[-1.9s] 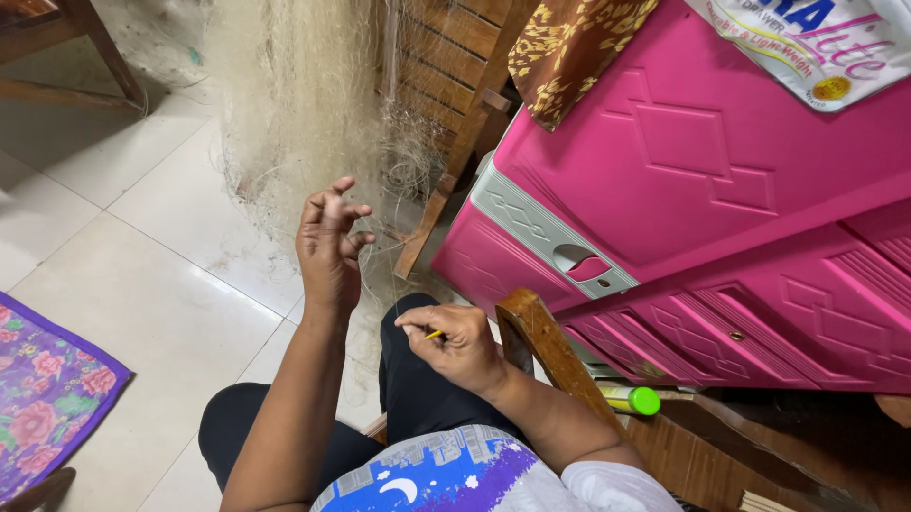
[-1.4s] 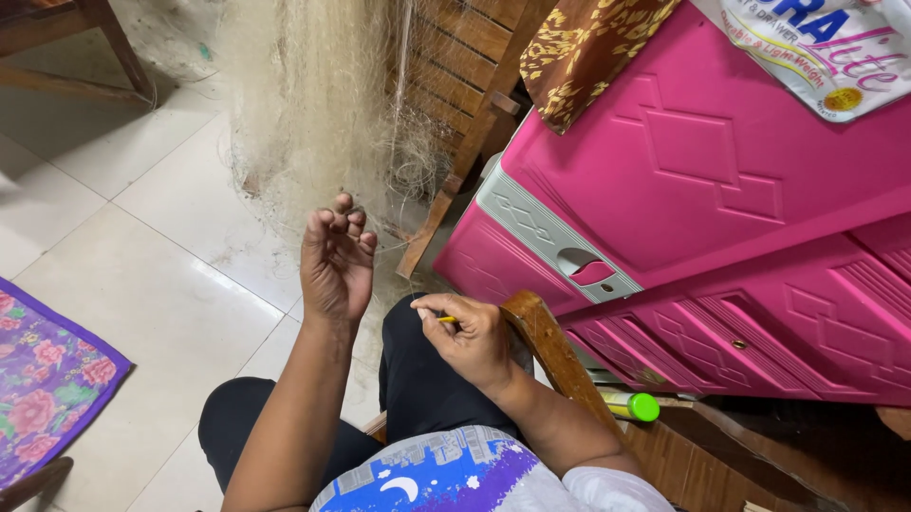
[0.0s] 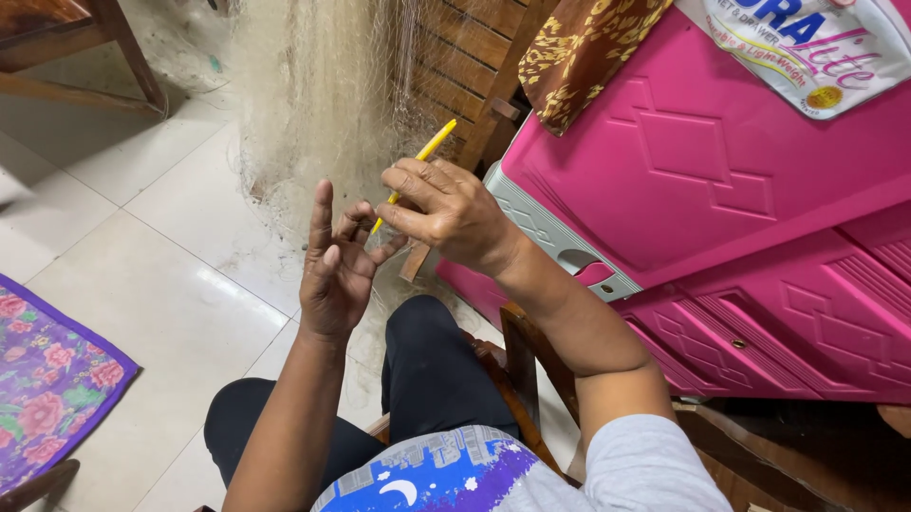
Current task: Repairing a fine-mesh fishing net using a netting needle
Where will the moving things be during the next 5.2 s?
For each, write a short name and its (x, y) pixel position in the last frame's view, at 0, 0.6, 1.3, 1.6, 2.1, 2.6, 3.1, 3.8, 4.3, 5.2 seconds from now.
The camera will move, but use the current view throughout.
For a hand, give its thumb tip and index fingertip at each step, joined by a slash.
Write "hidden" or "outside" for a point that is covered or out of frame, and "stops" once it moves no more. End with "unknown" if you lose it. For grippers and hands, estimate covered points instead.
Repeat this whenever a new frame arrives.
yellow netting needle: (414, 174) (391, 198) (410, 337) (393, 328) (392, 297) (402, 157) (372, 157) (442, 214) (436, 291) (418, 320)
fine-mesh fishing net: (327, 114) (332, 113) (324, 127) (321, 123) (310, 121) (305, 122) (304, 120) (318, 114) (338, 110) (337, 112)
left hand: (334, 251)/(326, 185) (338, 242)/(328, 192) (332, 229)/(309, 186) (352, 223)/(314, 194) (348, 213)/(286, 186) (339, 212)/(292, 183) (346, 205)/(298, 172) (347, 204)/(288, 172) (350, 213)/(278, 177) (339, 238)/(295, 182)
right hand: (390, 193)/(384, 205) (372, 255)/(359, 240) (387, 320)/(380, 298) (379, 328)/(366, 297) (397, 301)/(367, 281) (359, 166)/(367, 181) (357, 189)/(355, 191) (423, 214)/(427, 187) (413, 279)/(397, 264) (409, 309)/(393, 301)

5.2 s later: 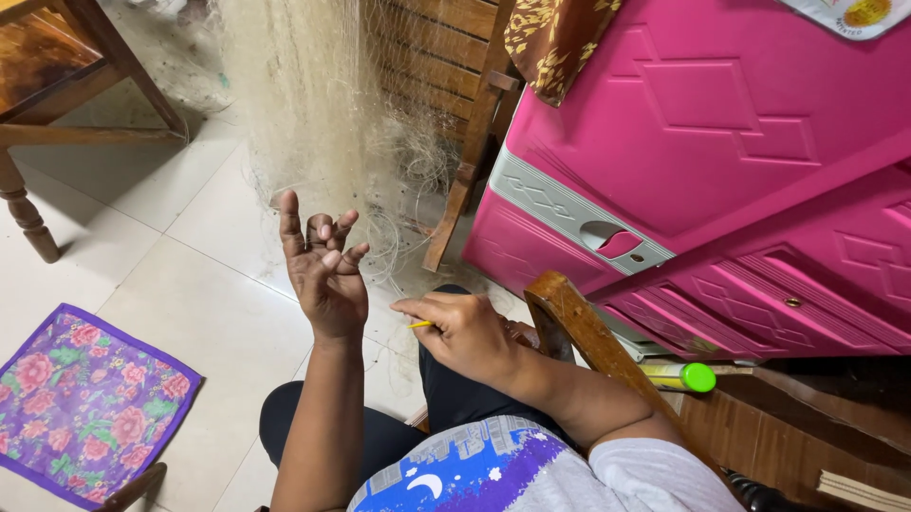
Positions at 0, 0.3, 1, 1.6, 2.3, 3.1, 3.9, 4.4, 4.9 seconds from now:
yellow netting needle: (424, 324) (424, 332) (483, 277) (426, 335) (431, 328) (389, 250) (380, 246) (377, 241) (453, 251)
left hand: (336, 250)/(286, 198) (318, 272)/(302, 193) (317, 278)/(291, 206) (317, 282)/(299, 211) (319, 276)/(305, 212) (347, 240)/(330, 247) (307, 236)/(334, 258) (295, 242)/(333, 261) (347, 243)/(326, 262)
right hand: (414, 314)/(396, 308) (408, 324)/(389, 316) (457, 277)/(446, 270) (406, 325)/(395, 321) (408, 320)/(398, 318) (396, 231)/(388, 227) (391, 230)/(397, 232) (359, 235)/(357, 225) (491, 237)/(493, 236)

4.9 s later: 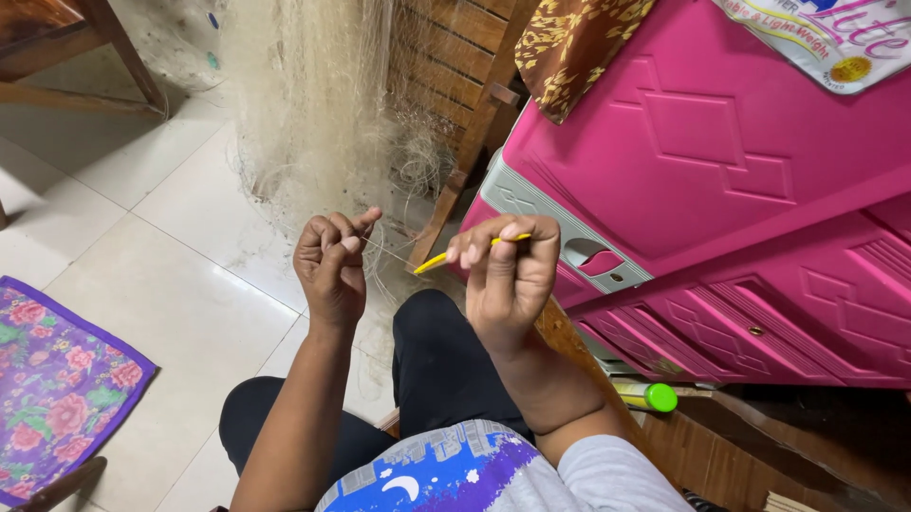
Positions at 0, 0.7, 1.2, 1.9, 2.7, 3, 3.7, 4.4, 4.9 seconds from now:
yellow netting needle: (470, 252) (448, 266) (483, 279) (439, 274) (414, 164) (395, 177) (332, 290) (422, 290) (390, 324)
fine-mesh fishing net: (319, 121) (316, 123) (318, 124) (326, 112) (323, 110) (318, 107) (292, 135) (289, 133) (300, 135)
left hand: (353, 236)/(329, 254) (312, 219)/(328, 234) (298, 215)/(320, 236) (372, 209)/(333, 247) (358, 205)/(329, 237) (364, 209)/(330, 233) (346, 203)/(318, 235) (333, 203)/(303, 233) (334, 222)/(303, 236)
right hand: (508, 242)/(509, 241) (440, 261)/(427, 242) (456, 281)/(449, 276) (377, 334)/(365, 284) (374, 180)/(367, 163) (359, 203)/(344, 190) (333, 347)/(325, 345) (390, 287)/(382, 278) (361, 317)/(348, 312)

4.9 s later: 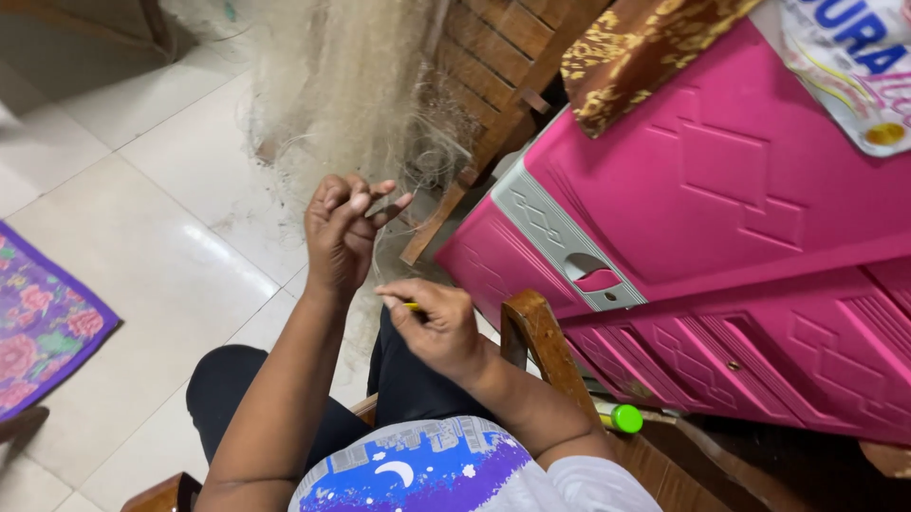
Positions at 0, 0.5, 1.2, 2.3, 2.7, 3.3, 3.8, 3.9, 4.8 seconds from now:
yellow netting needle: (414, 307) (383, 322) (428, 303) (374, 332) (383, 335) (448, 298) (476, 263) (476, 258) (491, 272)
fine-mesh fishing net: (349, 102) (367, 95) (370, 94) (384, 85) (382, 91) (371, 95) (366, 96) (366, 100) (363, 104)
left hand: (367, 197)/(332, 205) (373, 206)/(329, 211) (359, 191)/(324, 201) (403, 165)/(324, 169) (401, 187)/(340, 199) (411, 221)/(357, 212) (403, 220)/(356, 213) (410, 222)/(364, 214) (394, 212)/(359, 212)
right hand: (385, 296)/(374, 288) (364, 313)/(355, 271) (411, 294)/(398, 271) (358, 320)/(343, 296) (365, 325)/(358, 291) (429, 290)/(418, 286) (443, 266)/(436, 268) (443, 263)/(436, 266) (455, 271)/(448, 272)

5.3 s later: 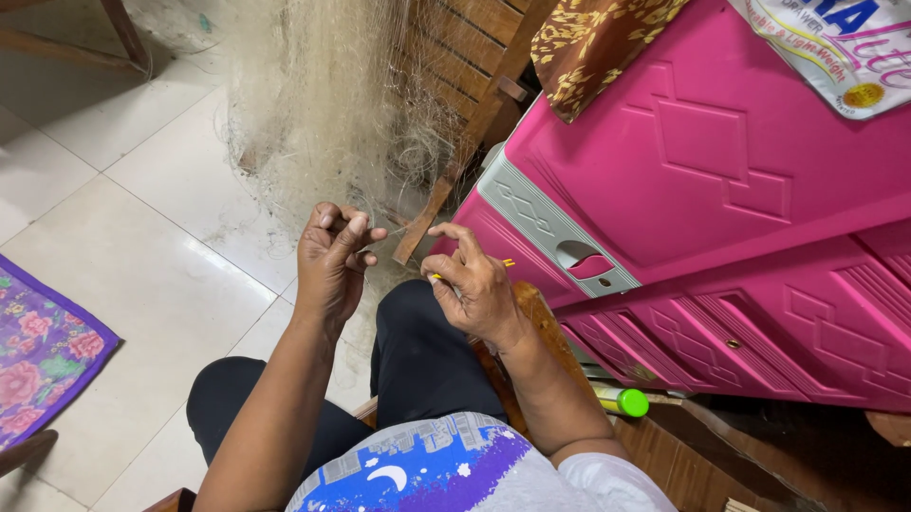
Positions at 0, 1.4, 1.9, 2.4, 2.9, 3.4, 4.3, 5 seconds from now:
yellow netting needle: (467, 272) (450, 206) (381, 221) (278, 403) (301, 390) (418, 138) (368, 247) (390, 258)
fine-mesh fishing net: (322, 114) (318, 112) (317, 110) (307, 108) (305, 105) (307, 102) stops
left hand: (359, 218)/(329, 222) (357, 233)/(344, 219) (368, 248)/(346, 222) (377, 242)/(346, 225) (363, 227)/(358, 224) (344, 213)/(341, 213) (349, 200)/(350, 200) (361, 214)/(363, 213)
right hand: (432, 272)/(424, 275) (417, 210)/(413, 213) (359, 229)/(360, 222) (278, 426)/(255, 430) (294, 416)/(265, 423) (389, 162)/(381, 169) (362, 283)/(357, 280) (371, 260)/(353, 237)

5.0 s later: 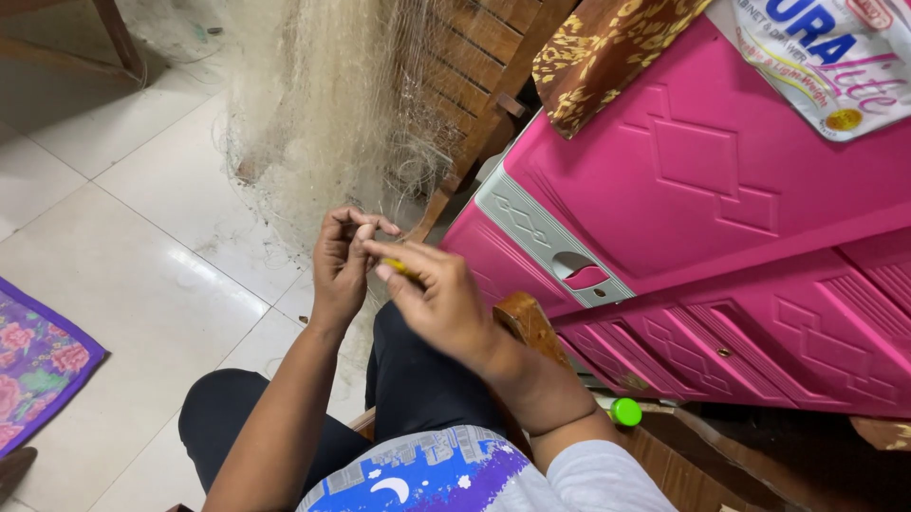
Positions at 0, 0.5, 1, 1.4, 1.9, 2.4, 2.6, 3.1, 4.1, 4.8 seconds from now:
yellow netting needle: (399, 266) (435, 290) (415, 329) (418, 332) (430, 338) (435, 342) (414, 349) (431, 343) (409, 342) (407, 346)
fine-mesh fishing net: (322, 114) (325, 117) (325, 117) (312, 120) (284, 136) (283, 136) (281, 135) (283, 132) (305, 119) (295, 115)
left hand: (367, 223)/(369, 222) (335, 228)/(343, 230) (329, 232)/(337, 234) (324, 232)/(333, 236) (338, 244)/(321, 239) (332, 239)/(329, 229) (357, 248)/(332, 232) (331, 247)/(311, 233) (328, 256)/(326, 242) (390, 264)/(341, 244)
right hand: (380, 268)/(363, 245) (409, 283)/(396, 255) (397, 316)/(379, 308) (400, 323)/(381, 313) (400, 326)/(379, 317) (402, 329)/(383, 320) (383, 338)/(363, 326) (403, 330)/(383, 316) (380, 336)/(357, 319) (375, 348)/(352, 311)

